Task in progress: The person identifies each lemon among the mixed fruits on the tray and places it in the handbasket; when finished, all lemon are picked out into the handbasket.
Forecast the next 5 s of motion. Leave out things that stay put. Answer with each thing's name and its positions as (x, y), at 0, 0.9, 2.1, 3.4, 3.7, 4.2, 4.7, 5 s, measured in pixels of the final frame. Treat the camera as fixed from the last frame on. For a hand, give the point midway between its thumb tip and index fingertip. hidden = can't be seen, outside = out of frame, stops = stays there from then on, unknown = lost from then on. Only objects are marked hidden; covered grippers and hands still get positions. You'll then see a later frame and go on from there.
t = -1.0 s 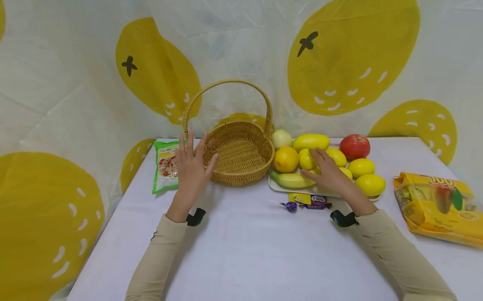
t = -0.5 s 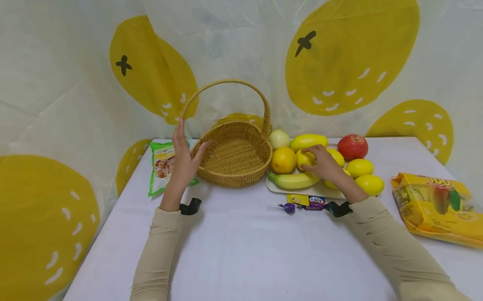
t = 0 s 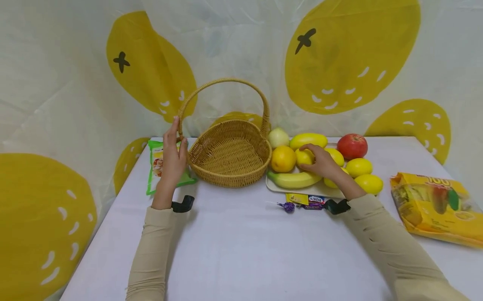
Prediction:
yellow lemon: (305, 157) (306, 155) (251, 158) (225, 166) stops
right hand: (305, 157) (308, 154) (255, 155) (240, 168) (243, 166) (266, 170) (314, 172) (331, 173)

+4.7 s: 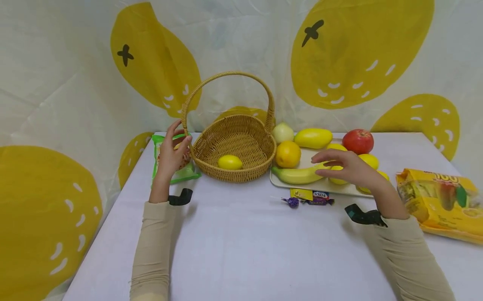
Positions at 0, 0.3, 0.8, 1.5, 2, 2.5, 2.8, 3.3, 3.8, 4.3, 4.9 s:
yellow lemon: (340, 175) (340, 175) (340, 176) (339, 176) (319, 170) (283, 159) (262, 155) (247, 158) stops
right hand: (320, 169) (336, 170) (339, 180) (337, 177) (320, 171) (284, 160) (262, 156) (247, 158) (247, 160) (249, 159) (267, 165)

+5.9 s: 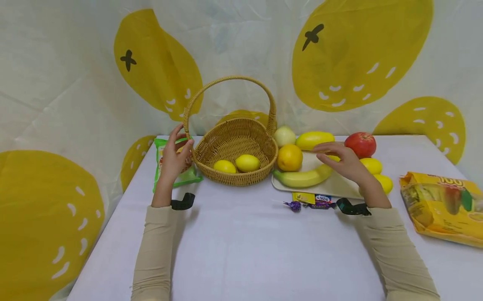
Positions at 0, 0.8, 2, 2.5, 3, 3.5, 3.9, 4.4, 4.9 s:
yellow lemon: (337, 158) (335, 157) (318, 147) (280, 157) (250, 156) (243, 160) (242, 162) (243, 166) (244, 167)
right hand: (321, 154) (332, 156) (319, 143) (281, 157) (249, 158) (241, 161) (241, 163) (244, 166) (244, 166)

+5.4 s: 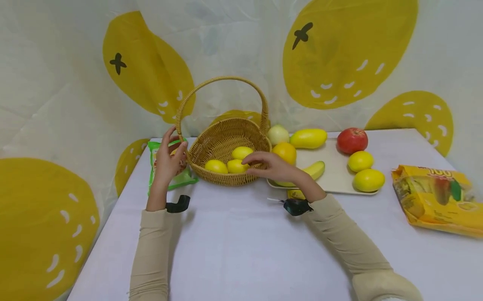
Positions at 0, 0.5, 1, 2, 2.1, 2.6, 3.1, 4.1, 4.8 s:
yellow lemon: (361, 161) (361, 161) (361, 161) (359, 161) (358, 162) (349, 167) (346, 161) (291, 159) (256, 153)
right hand: (250, 169) (278, 167) (312, 155) (351, 156) (351, 159) (347, 167) (344, 160) (292, 163) (253, 154)

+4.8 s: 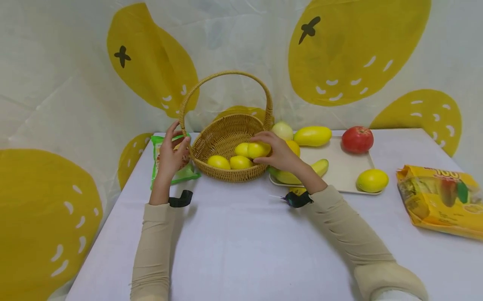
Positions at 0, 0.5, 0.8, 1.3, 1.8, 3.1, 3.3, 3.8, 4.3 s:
yellow lemon: (259, 150) (255, 160) (251, 162) stops
yellow lemon: (372, 181) (372, 181) (372, 181) (372, 181) (372, 181) (372, 181) (372, 181) (370, 179) (349, 178)
right hand: (256, 151) (254, 159) (254, 159) (259, 169) (276, 172) (367, 161) (366, 168) (364, 180) (348, 178)

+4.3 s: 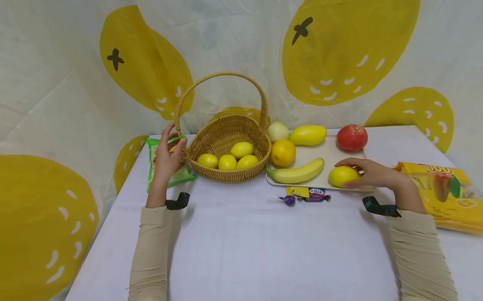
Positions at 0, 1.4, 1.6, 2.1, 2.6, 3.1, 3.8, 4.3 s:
yellow lemon: (344, 176) (302, 162) (286, 157) (254, 151) (242, 157) (237, 161) (236, 163) (237, 165)
right hand: (344, 177) (304, 160) (288, 157) (253, 151) (240, 156) (235, 160) (236, 163) (239, 162)

